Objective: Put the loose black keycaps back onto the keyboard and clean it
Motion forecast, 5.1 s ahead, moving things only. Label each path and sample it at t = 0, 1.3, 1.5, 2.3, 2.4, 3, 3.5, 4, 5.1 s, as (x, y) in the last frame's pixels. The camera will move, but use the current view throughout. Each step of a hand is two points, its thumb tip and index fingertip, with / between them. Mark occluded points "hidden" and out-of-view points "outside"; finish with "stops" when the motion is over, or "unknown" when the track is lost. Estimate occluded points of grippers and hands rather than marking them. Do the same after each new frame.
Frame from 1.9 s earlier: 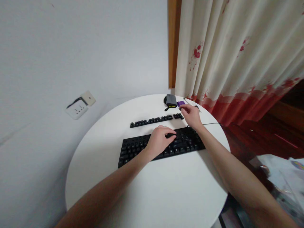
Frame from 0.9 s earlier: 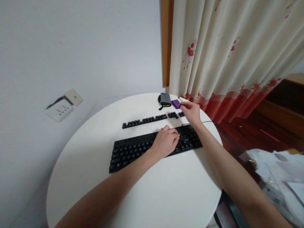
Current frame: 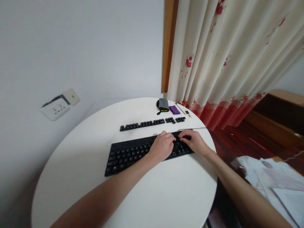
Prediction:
black keycap: (174, 122) (174, 122) (174, 122) (174, 122) (174, 122) (177, 125) (183, 135) (182, 137) (182, 139)
right hand: (181, 139)/(179, 139) (181, 141)/(179, 141) (181, 142)/(179, 142) (176, 122)/(175, 122) (176, 123)/(174, 123) (177, 125)/(175, 126) (185, 136)/(184, 136) (183, 138)/(181, 140) (183, 140)/(182, 143)

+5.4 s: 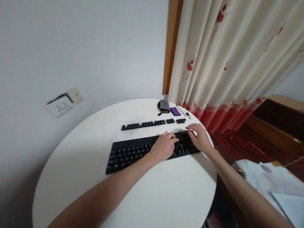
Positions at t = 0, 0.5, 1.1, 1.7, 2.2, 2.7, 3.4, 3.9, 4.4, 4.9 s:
black keycap: (180, 123) (179, 122) (178, 125) (186, 137) (186, 137) (186, 139) hidden hidden hidden hidden
black keycap: hidden hidden hidden (181, 122) (181, 122) (181, 122) (181, 122) (183, 124) (190, 137) (189, 137)
right hand: (188, 130)/(184, 129) (180, 123)/(178, 123) (180, 125)/(179, 126) (187, 138)/(186, 139) (187, 138)/(186, 139) (195, 141)/(185, 141) (183, 123)/(180, 122) (184, 125)/(182, 125) (191, 138)/(189, 139) (197, 138)/(188, 139)

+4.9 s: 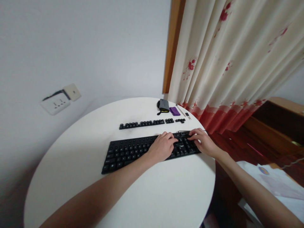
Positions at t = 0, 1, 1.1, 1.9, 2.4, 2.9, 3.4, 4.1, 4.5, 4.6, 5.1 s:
black keycap: (183, 122) (184, 120) (185, 121) (190, 138) hidden hidden hidden hidden hidden hidden hidden
black keycap: hidden hidden hidden hidden hidden hidden (118, 131) (118, 130) (117, 131) (117, 132) (120, 137)
left hand: (173, 143)/(179, 142) (173, 144)/(178, 142) (173, 144)/(178, 142) (173, 144)/(178, 142) (174, 143)/(178, 141) (119, 136)/(122, 134) (119, 158)/(119, 161) (119, 132)/(120, 128) (120, 132)/(122, 131) (120, 133)/(121, 133) (121, 138)/(123, 137)
right hand: (197, 140)/(187, 141) (186, 122)/(184, 120) (186, 123)/(184, 122) (191, 139)/(188, 139) (199, 138)/(194, 134) (184, 146)/(178, 143) (164, 155)/(162, 145) (130, 131)/(128, 129) (123, 131)/(124, 131) (123, 131)/(124, 133) (127, 134)/(125, 134)

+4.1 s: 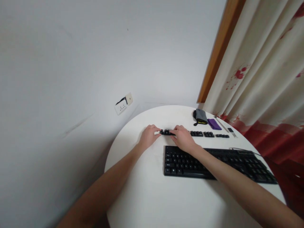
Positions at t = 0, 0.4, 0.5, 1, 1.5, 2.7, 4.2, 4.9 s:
black keycap: (161, 133) (160, 133) (160, 134) (163, 140) (169, 149) (169, 150) hidden hidden
black keycap: (165, 134) (163, 133) (163, 135) (167, 138) (173, 144) (171, 150) hidden hidden
left hand: (160, 134)/(161, 131) (161, 135)/(162, 134) (160, 135)/(162, 136) (162, 140)/(163, 140) (169, 151)/(169, 151) (168, 151)/(167, 150) (163, 136)/(168, 131) (165, 137)/(167, 137)
right hand: (172, 136)/(170, 133) (164, 134)/(164, 135) (164, 135)/(164, 136) (169, 138)/(168, 138) (175, 145)/(173, 145) (174, 152)/(173, 155) (178, 139)/(174, 135) (169, 137)/(169, 140)

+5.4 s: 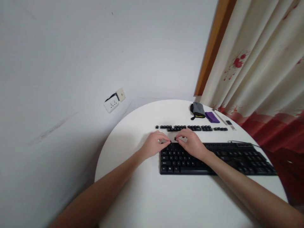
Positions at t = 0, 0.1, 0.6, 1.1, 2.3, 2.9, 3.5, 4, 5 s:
black keycap: (171, 141) (173, 146) (174, 147) (174, 148) (174, 148) (174, 149) (174, 148) (174, 147) hidden
black keycap: (175, 139) (177, 142) (177, 145) (177, 146) (177, 148) (177, 149) (177, 148) (177, 148) hidden
left hand: (170, 142)/(171, 142) (174, 146)/(174, 147) (174, 148)/(174, 150) (175, 149)/(173, 151) (173, 149)/(174, 152) (172, 149)/(170, 153) (173, 148)/(171, 151) (173, 146)/(176, 148) (169, 128)/(172, 128)
right hand: (178, 139)/(176, 140) (179, 142)/(177, 143) (179, 146)/(176, 148) (179, 147)/(177, 148) (179, 149)/(179, 154) (179, 150)/(180, 154) (179, 150)/(179, 154) (179, 149)/(179, 153) (179, 145)/(180, 149)

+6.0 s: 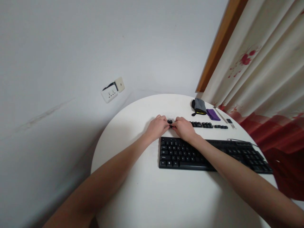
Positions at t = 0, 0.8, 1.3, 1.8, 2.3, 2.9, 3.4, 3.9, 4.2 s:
black keycap: (170, 126) (170, 129) (172, 128) (180, 140) (181, 143) stops
black keycap: (172, 126) (183, 133) (186, 137) (186, 136) (186, 136) (186, 136) (185, 141) (185, 142) (185, 144)
left hand: (169, 127)/(170, 128) (169, 129)/(169, 130) (171, 128)/(172, 129) (181, 140)/(179, 141) (182, 143)/(181, 144) (183, 145)/(182, 147) stops
right hand: (174, 128)/(173, 129) (185, 134)/(183, 134) (188, 136)/(186, 138) (187, 136)/(186, 137) (187, 136)/(186, 137) (188, 136)/(186, 138) (186, 142)/(185, 143) (186, 143)/(187, 147) (187, 146)/(186, 148)

